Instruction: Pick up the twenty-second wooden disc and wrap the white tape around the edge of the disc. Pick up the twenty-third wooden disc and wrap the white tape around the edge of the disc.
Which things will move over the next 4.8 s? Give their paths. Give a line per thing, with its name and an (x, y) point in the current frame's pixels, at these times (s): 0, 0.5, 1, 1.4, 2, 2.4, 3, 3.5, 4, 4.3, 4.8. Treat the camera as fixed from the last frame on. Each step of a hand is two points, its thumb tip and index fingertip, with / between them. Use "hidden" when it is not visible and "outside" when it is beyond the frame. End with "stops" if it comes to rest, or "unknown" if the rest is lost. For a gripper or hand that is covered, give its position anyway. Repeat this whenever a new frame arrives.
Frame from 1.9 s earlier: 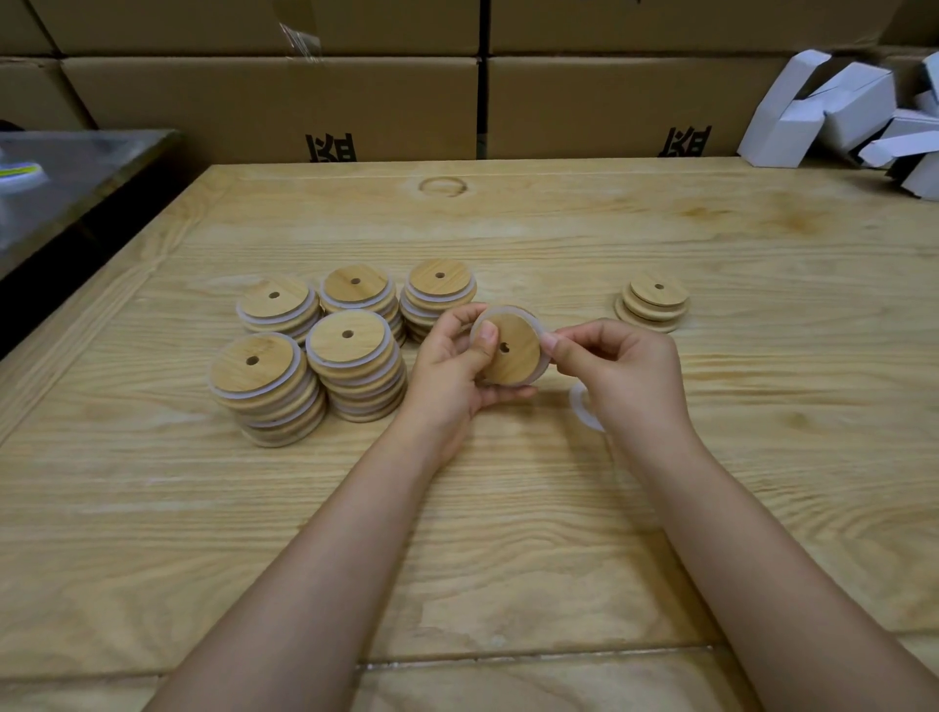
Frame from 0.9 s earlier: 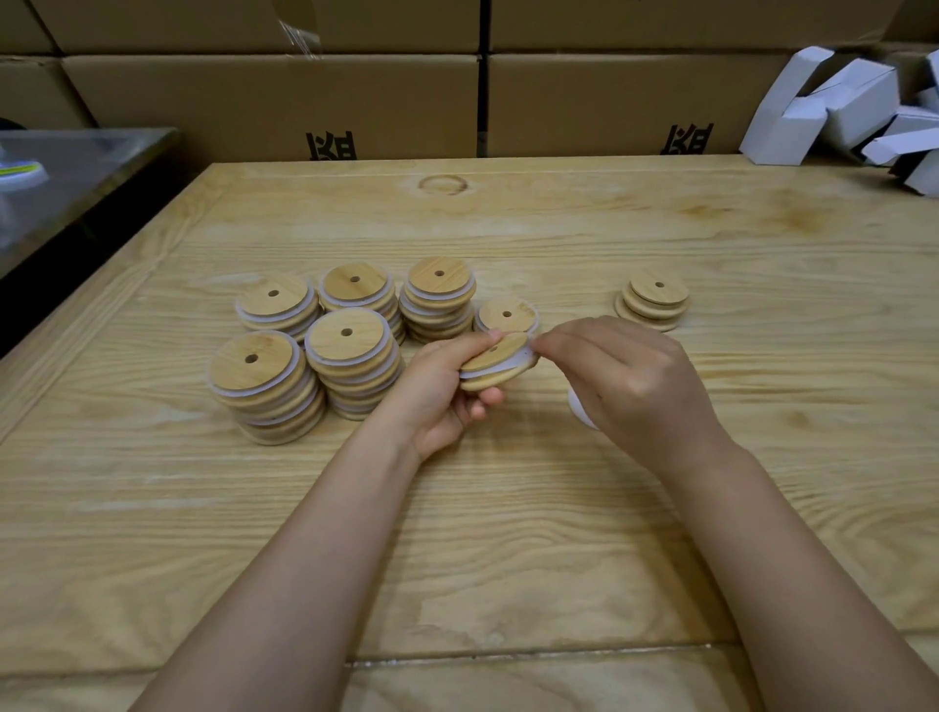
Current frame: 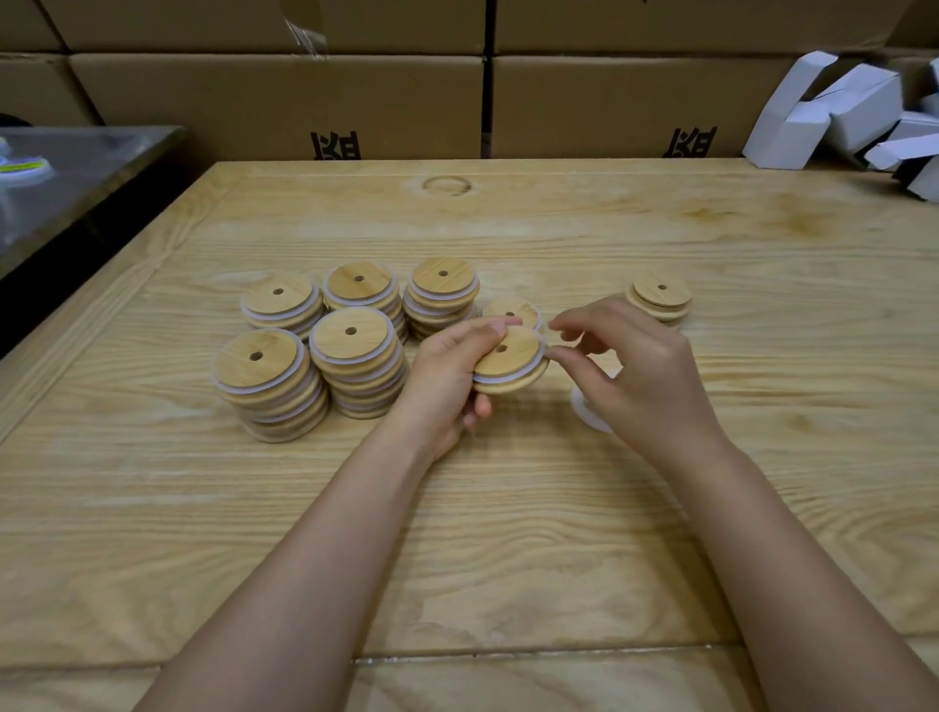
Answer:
wooden disc with white ring: (509, 358) (546, 337) (518, 310) (502, 308) stops
wooden disc with hole: (660, 292) (660, 292) (660, 292) (660, 292) (653, 296) (653, 296) (518, 345) (521, 354) (521, 355) (524, 356) (537, 366)
white tape ring: (594, 407) (594, 407) (594, 407) (594, 407) (594, 407) (594, 407) (602, 404) (607, 403) (598, 392) (545, 371) (540, 366)
left hand: (501, 323)/(526, 323) (489, 316)/(509, 305) (461, 330)/(484, 325) (473, 336)/(496, 330) (474, 334)/(498, 330) (479, 336)/(500, 333) (510, 330)/(517, 316) (519, 339)/(519, 317) (516, 341)/(519, 308) (520, 345)/(528, 314) (535, 340)/(535, 333)
right hand: (555, 341)/(552, 326) (516, 354)/(548, 291) (496, 323)/(526, 264) (489, 324)/(516, 267) (632, 310)/(667, 285) (621, 305)/(660, 278) (509, 382)/(520, 310) (599, 371)/(583, 363) (598, 352)/(594, 353) (568, 349)/(569, 349) (555, 337)/(562, 337)

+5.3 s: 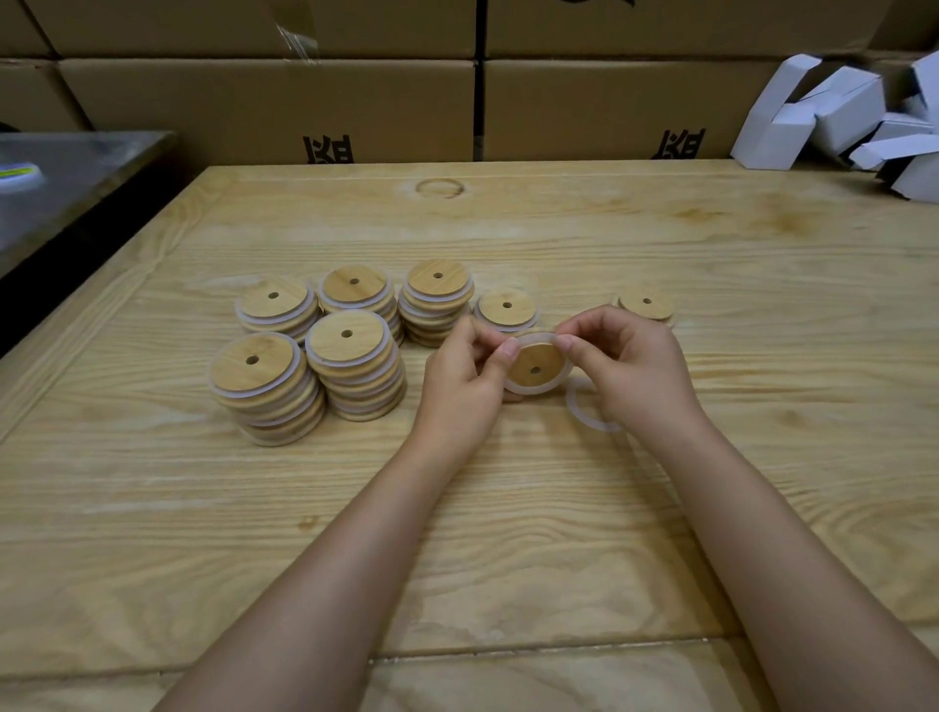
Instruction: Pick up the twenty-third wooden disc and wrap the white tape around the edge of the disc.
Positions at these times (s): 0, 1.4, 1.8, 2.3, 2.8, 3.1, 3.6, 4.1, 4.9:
wooden disc with hole: (534, 364) (511, 342) (510, 340) (528, 364) (513, 347) (513, 347) (531, 360) (519, 353) (508, 344)
white tape ring: (536, 363) (516, 337) (515, 334) (530, 364) (517, 350) (515, 349) (533, 363) (525, 355) (515, 346)
left hand: (508, 340)/(507, 351) (486, 328)/(476, 341) (483, 324)/(474, 337) (530, 350)/(534, 335) (509, 335)/(511, 322) (507, 331)/(510, 323) (530, 338)/(532, 343) (514, 334)/(520, 327) (499, 322)/(508, 323)

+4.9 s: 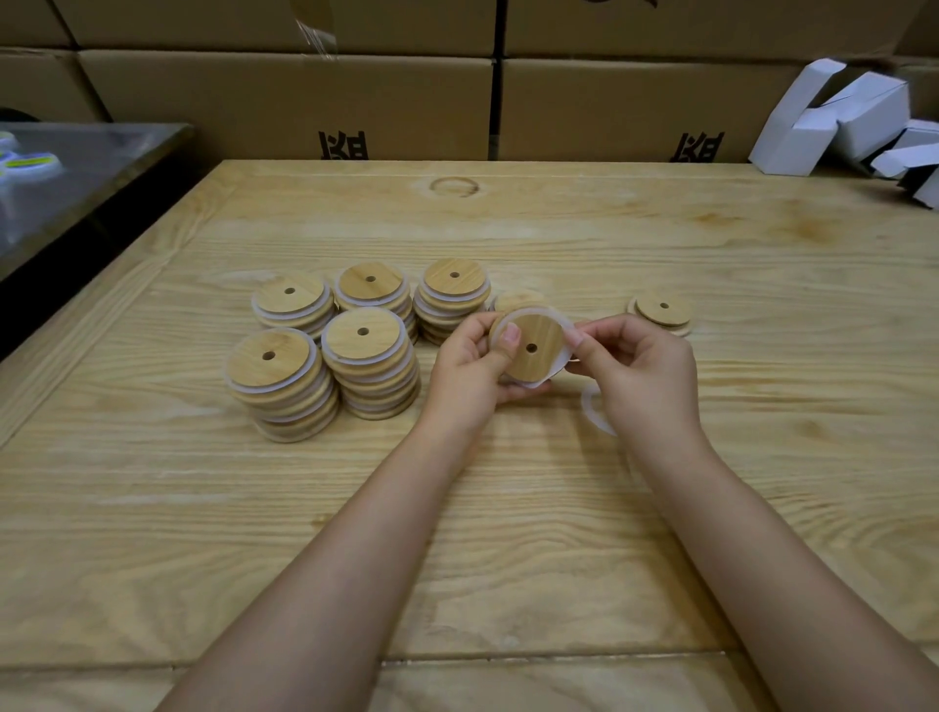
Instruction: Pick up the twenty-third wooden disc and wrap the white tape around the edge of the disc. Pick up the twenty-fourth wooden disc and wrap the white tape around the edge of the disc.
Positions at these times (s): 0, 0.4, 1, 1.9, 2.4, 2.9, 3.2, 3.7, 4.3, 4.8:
wooden disc with hole: (530, 346) (525, 345) (533, 356) (533, 356) (520, 349) (542, 342) (553, 300) (518, 299) stops
wooden disc with hole: (660, 311) (660, 311) (660, 311) (660, 311) (660, 311) (660, 311) (660, 311) (660, 311) (655, 312) (594, 322)
white tape ring: (534, 348) (529, 346) (533, 356) (536, 357) (521, 351) (542, 343) (554, 301) (519, 300) stops
left hand: (516, 324)/(526, 324) (510, 321)/(529, 320) (535, 340)/(542, 332) (529, 335)/(547, 328) (511, 323)/(524, 310) (519, 329)/(534, 312) (494, 347)/(522, 362) (489, 347)/(517, 361) (489, 342)/(523, 353) (511, 318)/(534, 333)
right hand: (569, 330)/(570, 339) (570, 329)/(569, 340) (562, 339)/(566, 337) (566, 327)/(572, 335) (549, 341)/(545, 305) (515, 370)/(559, 304) (527, 310)/(574, 271) (500, 313)/(537, 295) (624, 313)/(639, 305) (570, 320)/(602, 284)

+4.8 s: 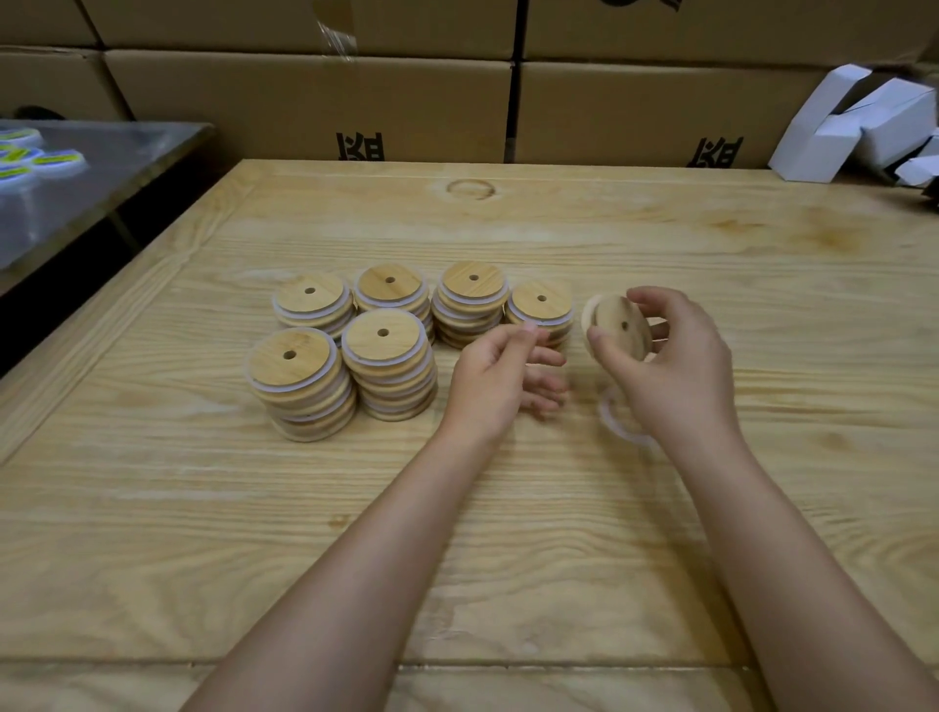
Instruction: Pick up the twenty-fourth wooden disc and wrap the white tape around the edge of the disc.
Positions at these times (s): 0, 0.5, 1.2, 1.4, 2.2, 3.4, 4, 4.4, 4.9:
wooden disc with hole: (618, 329) (549, 339) (548, 346) (552, 348) (565, 366) (562, 370) (565, 364) (565, 354) (584, 363)
white tape ring: (632, 414) (634, 419) (636, 425) (611, 407) (565, 368) (564, 373) (568, 364) (566, 356) (584, 361)
left hand: (531, 323)/(553, 338) (533, 333)/(543, 317) (536, 341)/(546, 300) (538, 334)/(552, 304) (549, 332)/(550, 341) (544, 326)/(529, 346) (538, 330)/(534, 341) (525, 330)/(526, 344) (556, 346)/(564, 331)
right hand: (591, 325)/(623, 289) (593, 340)/(585, 310) (636, 387)/(635, 395) (620, 372)/(620, 374) (581, 344)/(591, 346) (583, 346)/(586, 353) (591, 343)/(598, 355) (594, 336)/(600, 346) (606, 332)/(611, 336)

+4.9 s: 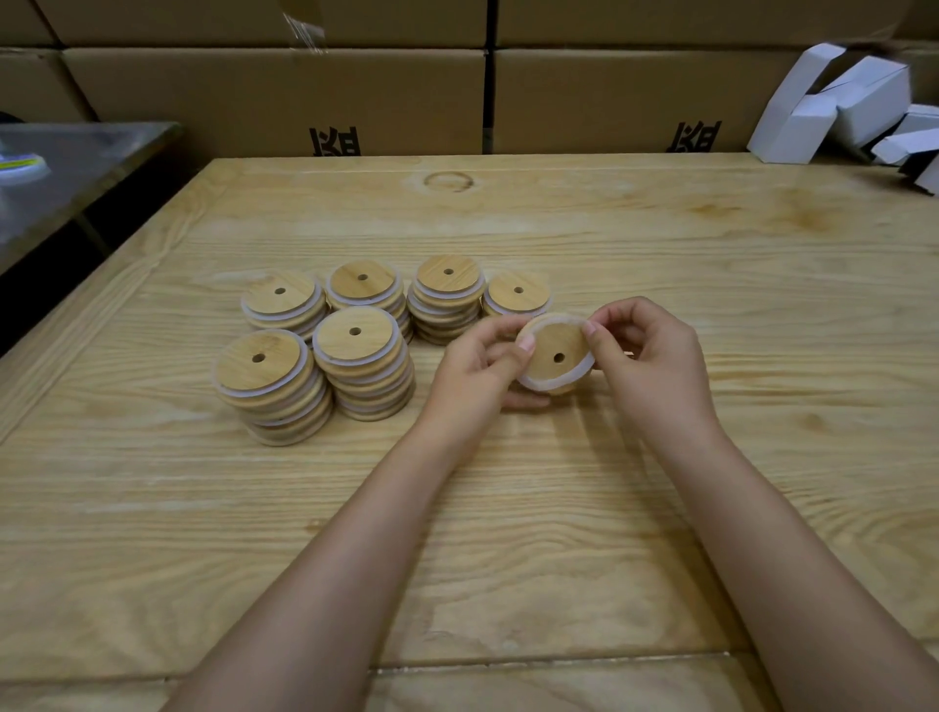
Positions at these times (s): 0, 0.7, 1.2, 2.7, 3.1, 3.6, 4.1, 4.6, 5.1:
wooden disc with hole: (555, 354) (521, 340) (529, 347) (515, 346) (515, 346) (534, 366) (520, 355) (513, 351) (528, 355)
white tape ring: (556, 352) (524, 343) (531, 347) (519, 349) (519, 349) (537, 369) (523, 358) (518, 353) (529, 355)
left hand: (532, 338)/(540, 322) (504, 318)/(517, 319) (525, 328)/(530, 334) (508, 316)/(519, 315) (501, 317)/(514, 314) (527, 336)/(538, 331) (525, 327)/(533, 315) (501, 321)/(514, 309) (532, 338)/(535, 329)
right hand: (582, 322)/(586, 326) (558, 327)/(563, 334) (563, 327)/(566, 330) (546, 337)/(553, 328) (554, 334)/(556, 337) (565, 336)/(564, 337) (550, 333)/(558, 343) (546, 333)/(548, 338) (559, 329)/(559, 333)

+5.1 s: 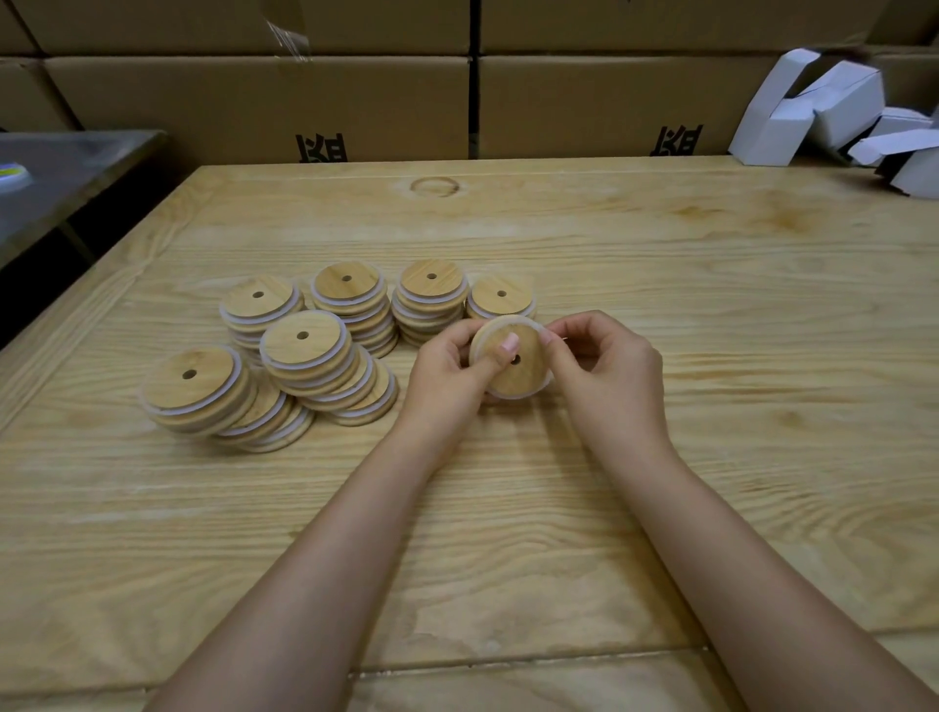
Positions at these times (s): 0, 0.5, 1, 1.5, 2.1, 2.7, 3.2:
wooden disc with hole: (511, 357) (509, 356) (501, 354) (489, 359) (497, 360) (516, 337) (508, 285)
white tape ring: (512, 357) (510, 355) (501, 354) (489, 357) (497, 360) (516, 337) (508, 287)
left hand: (514, 340)/(517, 331) (508, 341)/(514, 327) (492, 325)/(505, 311) (481, 328)/(508, 331) (456, 310)/(502, 313) (473, 307)/(492, 287) (524, 398)/(547, 407)
right hand: (541, 331)/(541, 335) (543, 336)/(543, 341) (543, 329)/(525, 318) (533, 340)/(524, 330) (476, 400)/(500, 319) (494, 359)/(522, 286) (483, 302)/(516, 250)

